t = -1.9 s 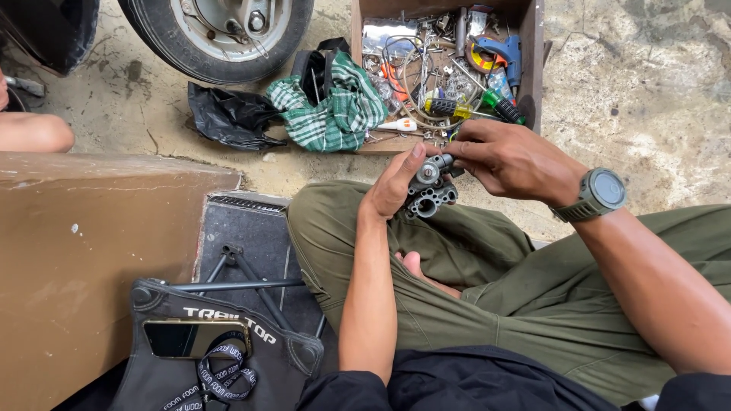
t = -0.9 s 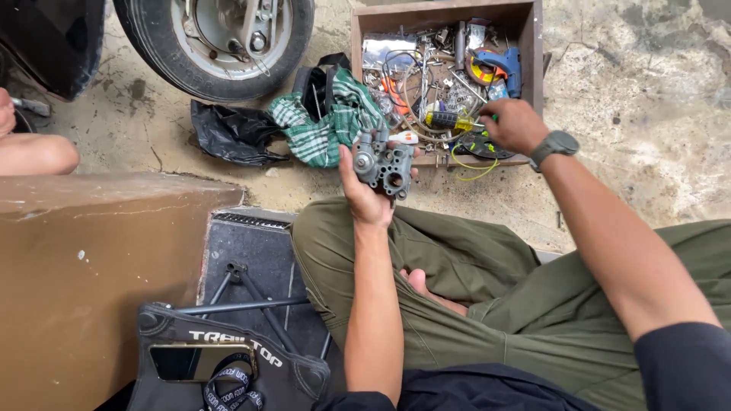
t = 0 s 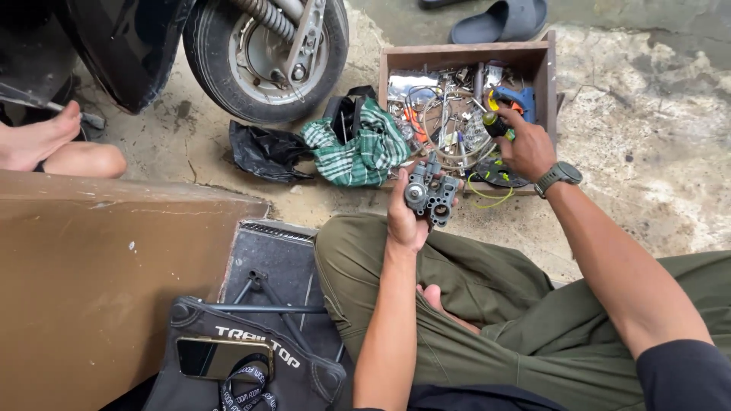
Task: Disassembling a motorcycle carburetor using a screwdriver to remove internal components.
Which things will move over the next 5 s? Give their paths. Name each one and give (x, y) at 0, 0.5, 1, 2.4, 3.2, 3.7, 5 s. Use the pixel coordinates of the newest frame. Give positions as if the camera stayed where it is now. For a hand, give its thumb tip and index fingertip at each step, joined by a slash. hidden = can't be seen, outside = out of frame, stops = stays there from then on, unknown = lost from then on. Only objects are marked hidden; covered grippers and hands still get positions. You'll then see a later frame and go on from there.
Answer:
gray metal carburetor body: (439, 203) (444, 189) (431, 195) (420, 188) (424, 190) (428, 189) (417, 192)
carburetor cover with amber float: (418, 188) (425, 186) (421, 201) (591, 145) (562, 147) (538, 152) (492, 171)
yellow and black screwdriver: (495, 126) (495, 151) (451, 258) outside (698, 189) (646, 181) (605, 201)
left hand: (399, 171)/(424, 157) (403, 173)/(422, 160) (385, 183)/(418, 165) (421, 170)/(415, 168) (420, 177)/(415, 171) (425, 165)/(412, 169) (485, 178)/(489, 162)
right hand: (497, 138)/(497, 111) (491, 141)/(498, 104) (442, 204)/(441, 174) (632, 140)/(615, 127) (598, 143)/(585, 132) (566, 148)/(559, 137) (503, 187)/(511, 163)

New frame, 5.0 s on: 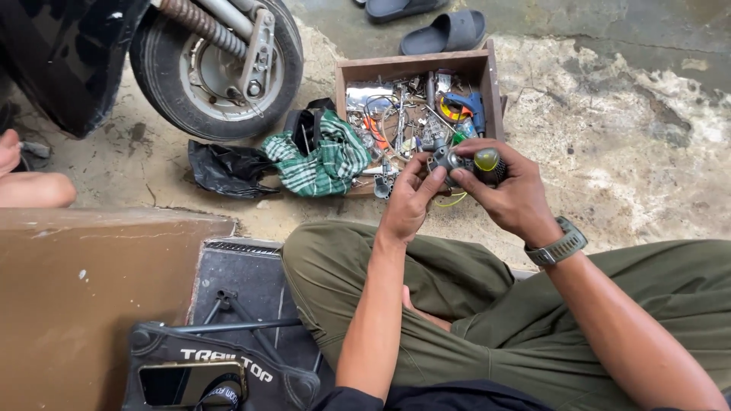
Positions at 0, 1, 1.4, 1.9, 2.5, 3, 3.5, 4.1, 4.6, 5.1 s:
carburetor cover with amber float: (444, 162) (469, 217) (488, 195) (494, 205) (469, 216) (469, 188) (424, 180) (406, 166) (387, 166) (392, 169)
yellow and black screwdriver: (488, 167) (518, 211) (547, 207) (555, 214) (518, 226) (512, 202) (600, 182) (530, 165) (482, 189) (482, 190)
left hand: (440, 170)/(443, 155) (503, 245)/(472, 206) (470, 268)/(458, 268) (466, 329)/(460, 327) (428, 241)/(422, 196) (466, 198)/(467, 179) (414, 174)/(426, 161) (405, 168)/(400, 149) (367, 148)/(385, 146) (367, 154)/(392, 154)
right hand: (454, 176)/(458, 153) (487, 230)/(490, 191) (504, 226)/(508, 183) (514, 235)/(521, 190) (488, 240)/(487, 206) (489, 217)/(485, 184) (620, 158)/(593, 150) (564, 177)/(570, 161) (516, 201)/(495, 174) (487, 207)/(475, 198)

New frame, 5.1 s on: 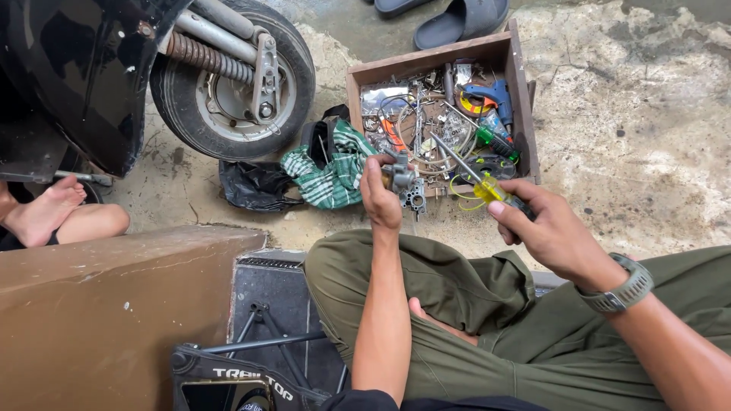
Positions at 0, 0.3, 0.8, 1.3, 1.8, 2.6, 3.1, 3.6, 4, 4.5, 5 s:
carburetor cover with amber float: (399, 175) (415, 178) (441, 188) (445, 185) (446, 177) (380, 175) stops
yellow and black screwdriver: (491, 191) (492, 185) (492, 184) (494, 183) (495, 181) (455, 228) (452, 228) (452, 228) (452, 229) (459, 224) (458, 212)
left hand: (371, 162)/(398, 159) (396, 175)/(414, 163) (430, 188)/(439, 171) (451, 189)/(439, 157) (439, 176)/(452, 163) (350, 158)/(374, 163) (349, 158)/(377, 164) (354, 159)/(379, 163) (363, 159)/(383, 162) stops
right hand: (496, 209)/(486, 199) (494, 188)/(479, 186) (467, 205)/(483, 182) (469, 202)/(484, 177) (467, 197)/(487, 176) (465, 229)/(462, 233) (460, 229)/(458, 238) (461, 231)/(458, 236) (454, 235)/(449, 223) (451, 234)/(454, 207) (467, 229)/(471, 201)

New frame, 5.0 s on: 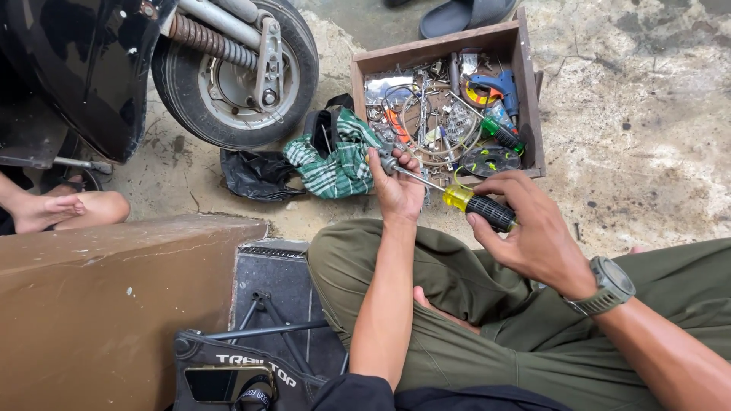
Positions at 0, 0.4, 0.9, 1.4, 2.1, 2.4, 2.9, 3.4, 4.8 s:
carburetor cover with amber float: (387, 161) (390, 159) (393, 156) (396, 159) (398, 155) (399, 156) (406, 156) (406, 154) (399, 153)
yellow and black screwdriver: (463, 200) (461, 201) (470, 199) (471, 184) (473, 184) (472, 186) (477, 186) (476, 186) (480, 179)
left hand: (366, 147)/(388, 151) (367, 146)/(392, 151) (370, 144)/(392, 148) (380, 148)/(393, 151) (380, 146)/(398, 146) (380, 146)/(400, 145) (387, 148)/(408, 146) (386, 148)/(408, 144) (385, 150)/(402, 143)
right hand: (471, 217)/(476, 189) (470, 221)/(469, 190) (475, 215)/(480, 184) (482, 199)/(499, 173) (496, 186)/(507, 162) (482, 204)/(499, 166) (489, 201)/(506, 166) (487, 205)/(514, 163) (499, 198)/(505, 165)

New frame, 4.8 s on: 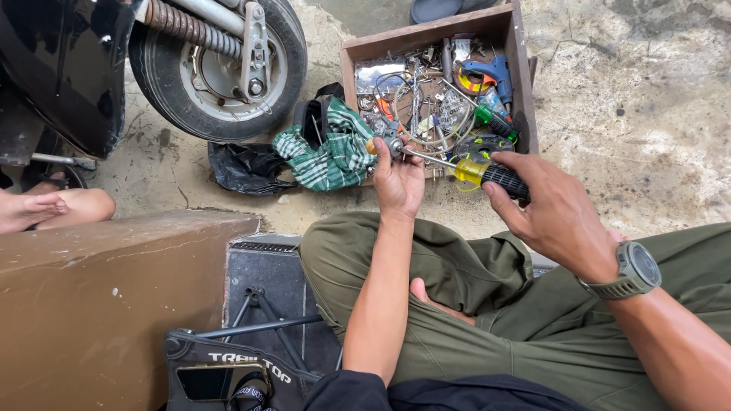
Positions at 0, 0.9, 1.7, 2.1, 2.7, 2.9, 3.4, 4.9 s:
carburetor cover with amber float: (391, 146) (417, 149) (452, 151) (451, 150) (445, 154) (445, 153) (442, 154) (437, 153)
yellow and black screwdriver: (474, 171) (513, 170) (499, 168) (499, 169) (487, 170) (485, 170) (482, 170) (478, 168)
left hand: (376, 143)/(393, 136) (408, 148)/(428, 142) (455, 162)/(460, 145) (458, 163)/(463, 145) (447, 162)/(456, 155) (448, 163)/(455, 156) (444, 164)/(453, 155) (438, 163)/(446, 148)
right hand: (493, 191)/(498, 156) (486, 181)/(488, 176) (474, 175)/(470, 180) (473, 175)/(472, 177) (466, 178)/(466, 183) (463, 177)/(465, 181) (459, 180)/(461, 181) (452, 178)/(457, 179)

